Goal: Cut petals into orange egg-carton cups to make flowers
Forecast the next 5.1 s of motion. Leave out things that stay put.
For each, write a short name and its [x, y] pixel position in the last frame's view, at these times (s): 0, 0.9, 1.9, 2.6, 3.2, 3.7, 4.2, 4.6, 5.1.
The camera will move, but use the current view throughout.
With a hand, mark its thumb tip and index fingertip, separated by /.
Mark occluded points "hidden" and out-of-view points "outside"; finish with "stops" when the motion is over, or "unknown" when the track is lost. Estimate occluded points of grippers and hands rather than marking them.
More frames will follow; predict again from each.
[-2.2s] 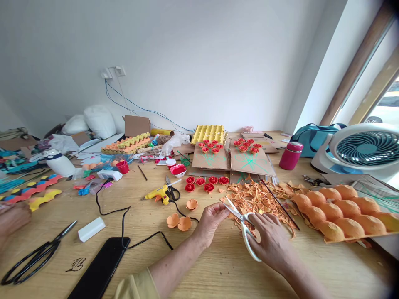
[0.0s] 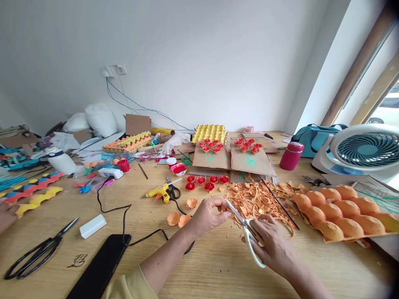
white-handled scissors: [246, 228] [257, 219] [263, 209] [251, 220] [250, 223] [245, 227] [245, 229] stops
orange egg-carton cup: [224, 207] [230, 215] [238, 218] [227, 203] [225, 203] [226, 202] [227, 207] stops
left hand: [231, 213]/[234, 215] [232, 214]/[228, 215] [247, 234]/[243, 206] [234, 211]/[228, 196] [232, 208]/[225, 194] [231, 209]/[226, 195] [236, 213]/[229, 201] [239, 216]/[231, 205] [241, 215]/[232, 203]
right hand: [246, 236]/[252, 242] [251, 222]/[251, 231] [248, 221]/[250, 214] [251, 218]/[244, 232] [252, 223]/[241, 234] [239, 233]/[241, 241] [241, 235]/[243, 241] stops

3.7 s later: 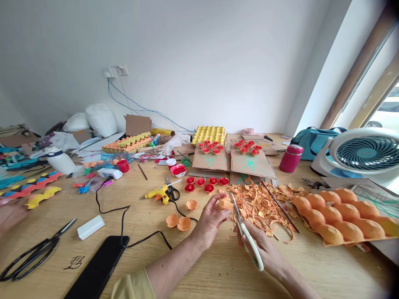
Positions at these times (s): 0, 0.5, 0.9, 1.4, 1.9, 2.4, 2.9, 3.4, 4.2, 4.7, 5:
white-handled scissors: [244, 230] [245, 232] [246, 234] [246, 233] [246, 233] [246, 232] [248, 233] [247, 232] [254, 224] [263, 214] [260, 214]
orange egg-carton cup: [226, 204] [226, 209] [228, 211] [229, 210] [228, 209] [228, 209] [227, 207] [226, 204] [228, 204] [239, 215] [239, 215]
left hand: [231, 211]/[226, 197] [236, 215]/[228, 203] [239, 218]/[231, 207] [240, 217]/[232, 205] [239, 216]/[231, 203] [239, 215]/[231, 203] [238, 215]/[231, 202] [235, 212]/[228, 198] [232, 211]/[229, 196] [242, 224]/[239, 206] [243, 224]/[239, 208]
right hand: [239, 236]/[241, 244] [240, 238]/[243, 244] [241, 240]/[240, 242] [242, 240]/[243, 244] [243, 240]/[240, 242] [243, 241]/[241, 243] [242, 238]/[245, 245] [243, 237]/[246, 247] [249, 229]/[246, 234] [249, 223]/[248, 214] [245, 223]/[247, 216]

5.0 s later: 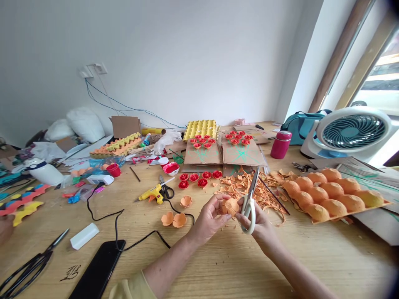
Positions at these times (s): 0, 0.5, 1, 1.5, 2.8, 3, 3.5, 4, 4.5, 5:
white-handled scissors: [250, 203] [251, 218] [240, 229] [232, 233] [232, 231] [232, 231] [233, 232] [233, 234] [248, 209] [250, 211]
orange egg-carton cup: [230, 207] [220, 205] [207, 198] [207, 202] [208, 203] [208, 203] [208, 204] [210, 205] [219, 214] [226, 214]
left hand: [233, 215]/[230, 200] [224, 212]/[216, 196] [210, 207]/[202, 191] [210, 207]/[202, 195] [212, 211]/[204, 197] [213, 211]/[204, 196] [213, 213]/[205, 196] [211, 213]/[204, 195] [223, 223]/[218, 205] [224, 226]/[221, 204]
right hand: [236, 213]/[238, 206] [234, 221]/[239, 223] [235, 223]/[229, 241] [225, 232]/[234, 241] [228, 235]/[230, 235] [228, 235]/[231, 236] [229, 237]/[232, 238] [230, 238]/[236, 244] [233, 219]/[233, 212] [234, 218]/[238, 211]

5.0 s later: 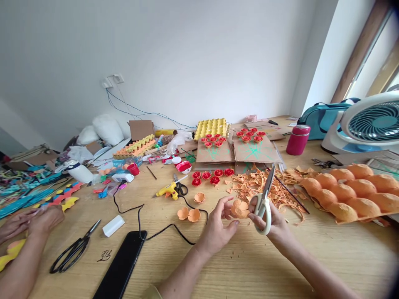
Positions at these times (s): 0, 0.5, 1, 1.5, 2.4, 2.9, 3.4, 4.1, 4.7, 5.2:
white-handled scissors: [264, 203] [245, 225] [231, 224] [187, 293] [295, 269] [303, 271] [310, 272] stops
orange egg-carton cup: [239, 209] [233, 213] [219, 205] [208, 202] [207, 200] [213, 205] [213, 204] [212, 203] [213, 205] [210, 202]
thin wooden stick: hidden hidden hidden hidden hidden hidden hidden [285, 216] [297, 228] [315, 244]
left hand: [238, 221]/[235, 199] [241, 217]/[235, 211] [223, 212]/[221, 195] [214, 206]/[211, 193] [211, 202]/[210, 191] [217, 209]/[215, 195] [217, 210]/[216, 195] [216, 209]/[214, 194] [217, 210]/[215, 195] [214, 207]/[212, 193]
right hand: [248, 213]/[252, 206] [247, 222]/[248, 222] [253, 214]/[257, 220] [259, 266]/[268, 270] [341, 255]/[362, 264] unknown

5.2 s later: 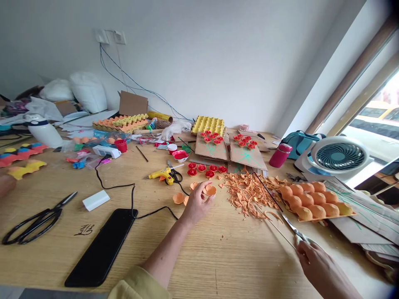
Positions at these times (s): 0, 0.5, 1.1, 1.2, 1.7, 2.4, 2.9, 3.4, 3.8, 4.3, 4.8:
orange egg-carton cup: [209, 190] [199, 184] [192, 180] [193, 179] [197, 182] [201, 183] [203, 185] [203, 186] [206, 189] [209, 192] [220, 202]
thin wooden stick: [282, 234] [253, 248] [215, 201] [212, 195] [220, 195] [225, 192] [233, 193] [240, 203] [241, 201] [235, 196] [228, 192]
left hand: [213, 195]/[213, 183] [204, 187]/[202, 177] [198, 181]/[195, 172] [198, 182]/[195, 172] [201, 184]/[198, 174] [206, 187]/[204, 178] [207, 189]/[206, 179] [207, 190]/[207, 180] [209, 194]/[209, 183] [212, 199]/[213, 187] [219, 210]/[225, 194]
right hand: [299, 250]/[300, 258] [265, 268]/[268, 279] [229, 215]/[227, 219] [219, 209]/[220, 208] [224, 211]/[226, 208] [226, 205]/[229, 201] [232, 205]/[234, 201] [248, 223]/[246, 227] [250, 221]/[248, 226] [252, 214]/[251, 216] [232, 205]/[230, 204]

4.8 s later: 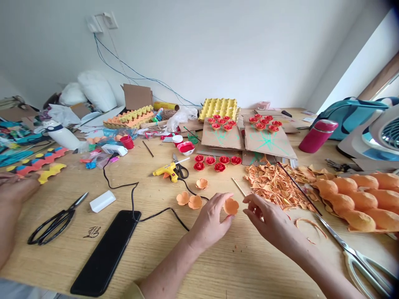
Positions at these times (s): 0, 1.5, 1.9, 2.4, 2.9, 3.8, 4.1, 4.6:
orange egg-carton cup: [231, 207] [236, 210] [236, 210] [236, 210] [236, 210] [240, 219] [241, 219] [235, 220]
orange egg-carton cup: [195, 203] [199, 201] [198, 201] [224, 201] [236, 209] [242, 215] [243, 215] [234, 215]
left hand: [230, 215]/[237, 196] [205, 202]/[204, 188] [198, 207]/[195, 197] [224, 211]/[224, 195] [234, 220]/[239, 205] [244, 232]/[245, 208] [248, 231]/[247, 208] [234, 216]/[242, 211]
right hand: [247, 209]/[245, 207] [244, 209]/[243, 209] [248, 209]/[246, 208] [256, 205]/[254, 203] [245, 212]/[240, 207] [246, 210]/[249, 217] [246, 210]/[249, 217] [249, 209]/[250, 210]

